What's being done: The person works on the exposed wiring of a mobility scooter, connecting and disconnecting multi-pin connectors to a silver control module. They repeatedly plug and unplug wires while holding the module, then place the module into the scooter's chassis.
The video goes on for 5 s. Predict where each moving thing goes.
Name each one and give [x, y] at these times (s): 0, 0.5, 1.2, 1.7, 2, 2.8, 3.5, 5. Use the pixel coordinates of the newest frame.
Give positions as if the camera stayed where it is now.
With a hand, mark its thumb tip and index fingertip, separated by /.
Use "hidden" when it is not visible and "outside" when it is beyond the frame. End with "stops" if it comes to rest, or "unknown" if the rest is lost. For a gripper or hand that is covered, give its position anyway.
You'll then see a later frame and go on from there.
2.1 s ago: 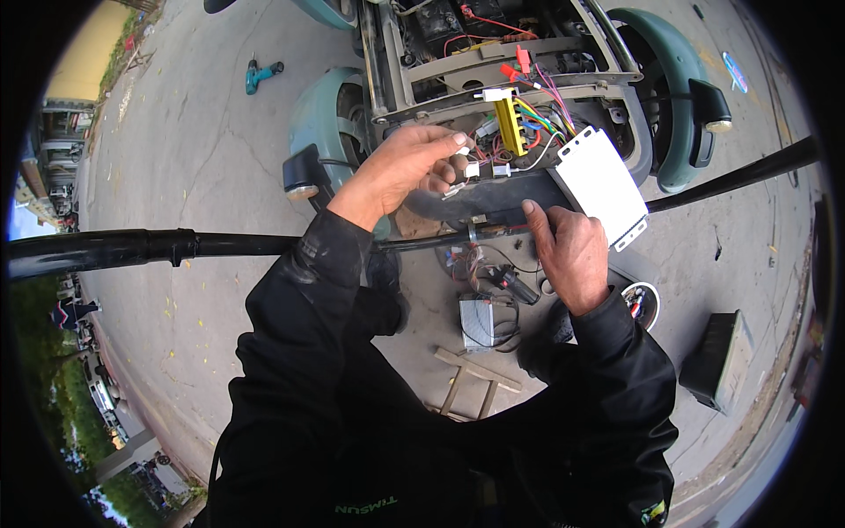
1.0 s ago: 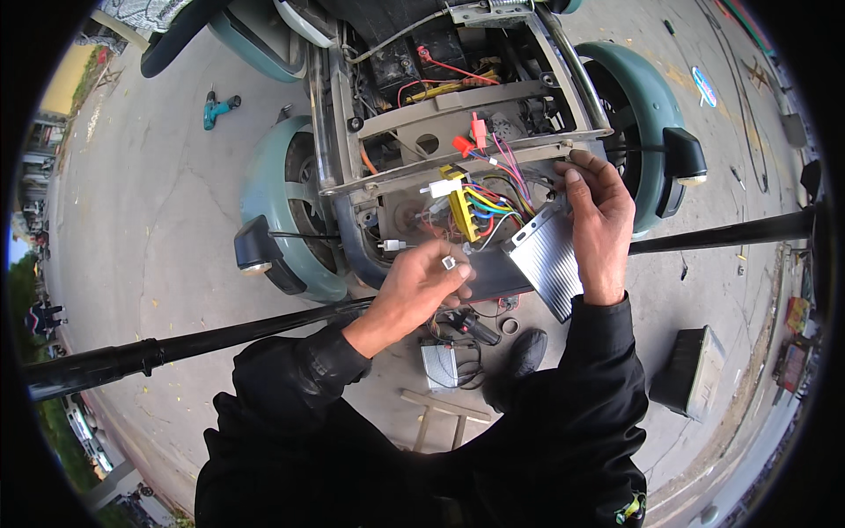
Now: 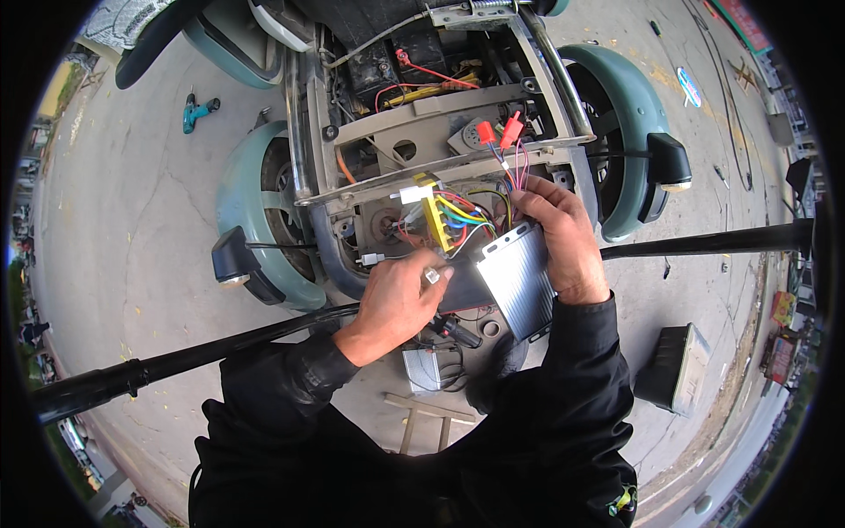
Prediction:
silver control module with coloured wires: [518, 279] [516, 284] [468, 314] [469, 318] [470, 318] [462, 316] [462, 321] [468, 335]
left hand: [447, 272]/[436, 269] [447, 274]/[436, 271] [450, 292]/[430, 286] [464, 294]/[430, 284] [463, 295]/[427, 290] [465, 288]/[431, 292] [459, 295]/[432, 283] [461, 310]/[437, 282]
right hand: [516, 193]/[502, 182] [530, 187]/[518, 182] [477, 234]/[478, 219] [487, 210]/[507, 180] [475, 213]/[466, 188] [458, 203]/[467, 200] [441, 212]/[453, 213] [453, 209]/[451, 212]

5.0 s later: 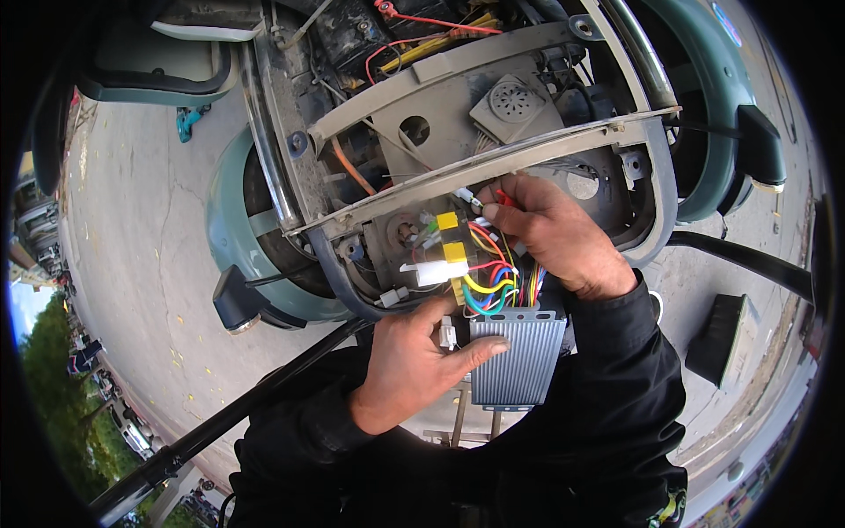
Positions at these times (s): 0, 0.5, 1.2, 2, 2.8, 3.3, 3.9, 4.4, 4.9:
silver control module with coloured wires: [514, 359] [514, 358] [510, 356] [484, 343] [502, 339] [495, 351] [497, 362] [520, 369] [510, 345]
left hand: [504, 346]/[474, 305] [499, 344]/[473, 303] [451, 314]/[450, 306] [405, 231]/[416, 210] [419, 183]/[430, 184] [418, 183]/[429, 188] [381, 205]/[407, 209] [511, 321]/[467, 303] [508, 299]/[460, 301]
right hand: [488, 209]/[486, 206] [488, 207]/[481, 207] [494, 201]/[492, 192] [461, 201]/[461, 182] [458, 204]/[446, 188] [477, 202]/[475, 188] [539, 223]/[542, 171] [535, 297]/[551, 247] [527, 333]/[537, 320]

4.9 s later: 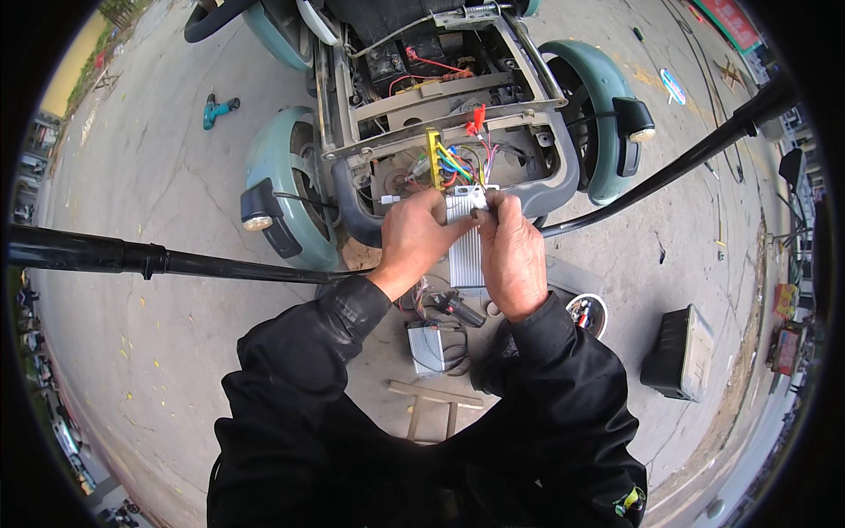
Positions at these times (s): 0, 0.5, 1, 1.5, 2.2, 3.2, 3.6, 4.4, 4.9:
left hand: [468, 221]/[433, 222] [474, 235]/[436, 225] [474, 235]/[438, 227] [471, 232]/[439, 227] [475, 237]/[442, 227] [435, 221]/[437, 210] [428, 210]/[436, 209] [432, 221]/[435, 218] [431, 224]/[436, 216]
right hand: [482, 214]/[488, 203] [503, 168]/[510, 144] [474, 156]/[487, 142] [470, 159]/[477, 151] [476, 161]/[490, 150] [464, 222]/[466, 211] [455, 224]/[455, 204] stops

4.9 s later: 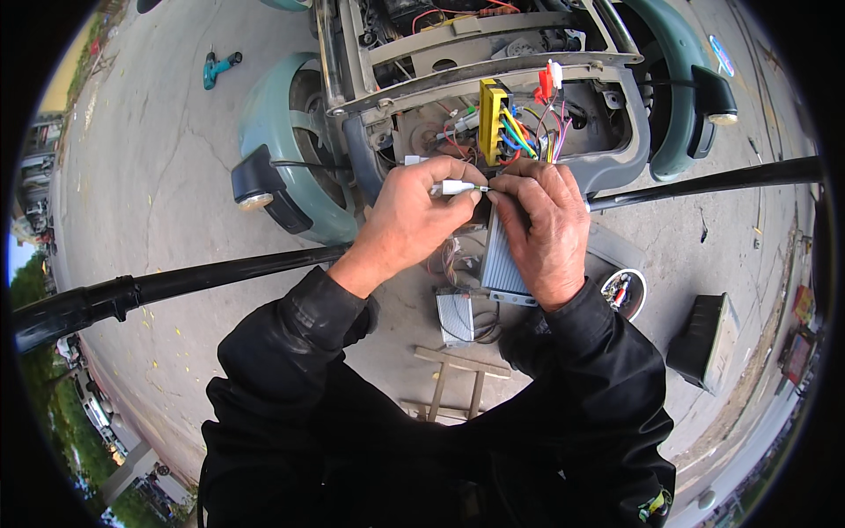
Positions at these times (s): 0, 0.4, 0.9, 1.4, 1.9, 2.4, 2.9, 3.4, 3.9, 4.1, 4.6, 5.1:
left hand: [471, 198]/[476, 186] [472, 194]/[475, 183] [472, 184]/[477, 174] [469, 182]/[474, 173] [462, 179]/[468, 172] [487, 226]/[477, 205] [514, 251]/[475, 226] [513, 255]/[479, 227] [510, 258]/[482, 229] [510, 257]/[478, 228] [498, 259]/[480, 228] [499, 257]/[476, 230]
right hand: [500, 197]/[500, 181] [497, 192]/[498, 176] [498, 186]/[498, 175] [498, 187]/[496, 171] [497, 192]/[495, 168] [529, 196]/[537, 159] [552, 147]/[554, 122] [539, 148]/[542, 142] [592, 118]/[589, 120] [551, 156]/[563, 143] [575, 159]/[576, 144] [590, 162]/[574, 145]

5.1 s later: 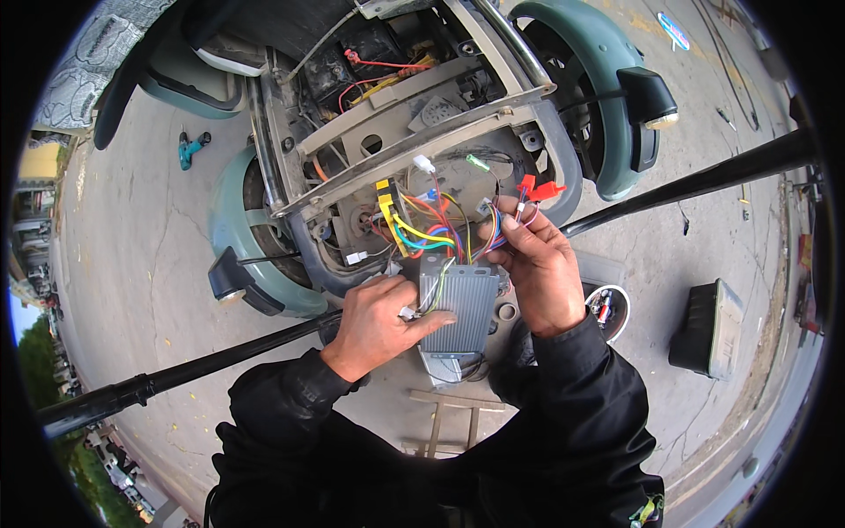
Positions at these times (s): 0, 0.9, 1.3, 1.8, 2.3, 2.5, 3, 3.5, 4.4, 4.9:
silver control module with coloured wires: [458, 306] [454, 305] [448, 312] [448, 324] [365, 357] [319, 346] [303, 331] [374, 344] [425, 320] [440, 311]
left hand: [442, 319]/[416, 300] [443, 314]/[406, 306] [442, 326]/[407, 291] [441, 337]/[420, 272] [327, 280]/[364, 273] [291, 261]/[348, 283] [311, 263]/[340, 281] [310, 279]/[374, 266] [432, 335]/[412, 282] [442, 323]/[425, 272]
right hand: [508, 219]/[494, 202] [522, 229]/[509, 210] [523, 245]/[508, 235] [513, 266]/[496, 261] [406, 368]/[377, 320] [387, 372]/[381, 330] [390, 246]/[371, 203] [382, 248]/[370, 255] [443, 263]/[432, 257] [467, 249]/[483, 224]

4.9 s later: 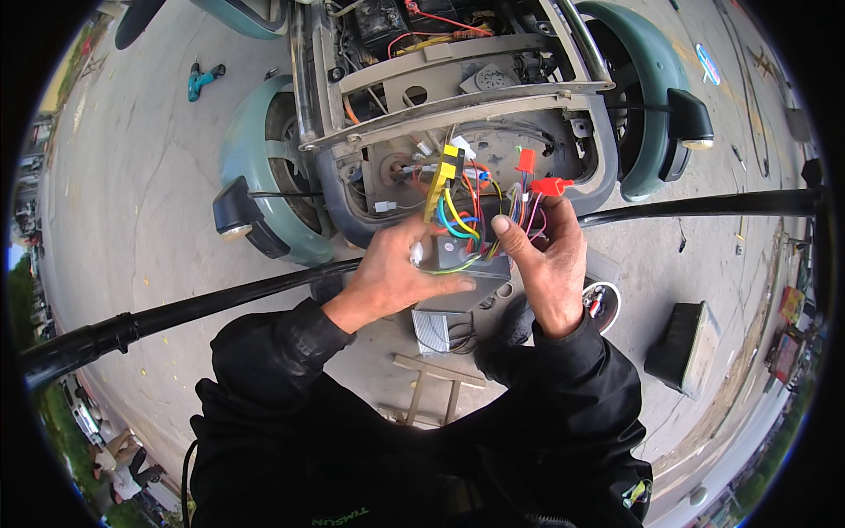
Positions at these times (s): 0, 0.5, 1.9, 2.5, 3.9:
left hand: [466, 287]/[454, 232] [464, 282]/[443, 234] [457, 272]/[438, 233] [460, 274]/[444, 231] [440, 230]/[449, 228]
right hand: [513, 215]/[525, 195] [538, 222]/[534, 199] [533, 258]/[532, 218] [556, 236]/[538, 217] [483, 249]/[526, 262]

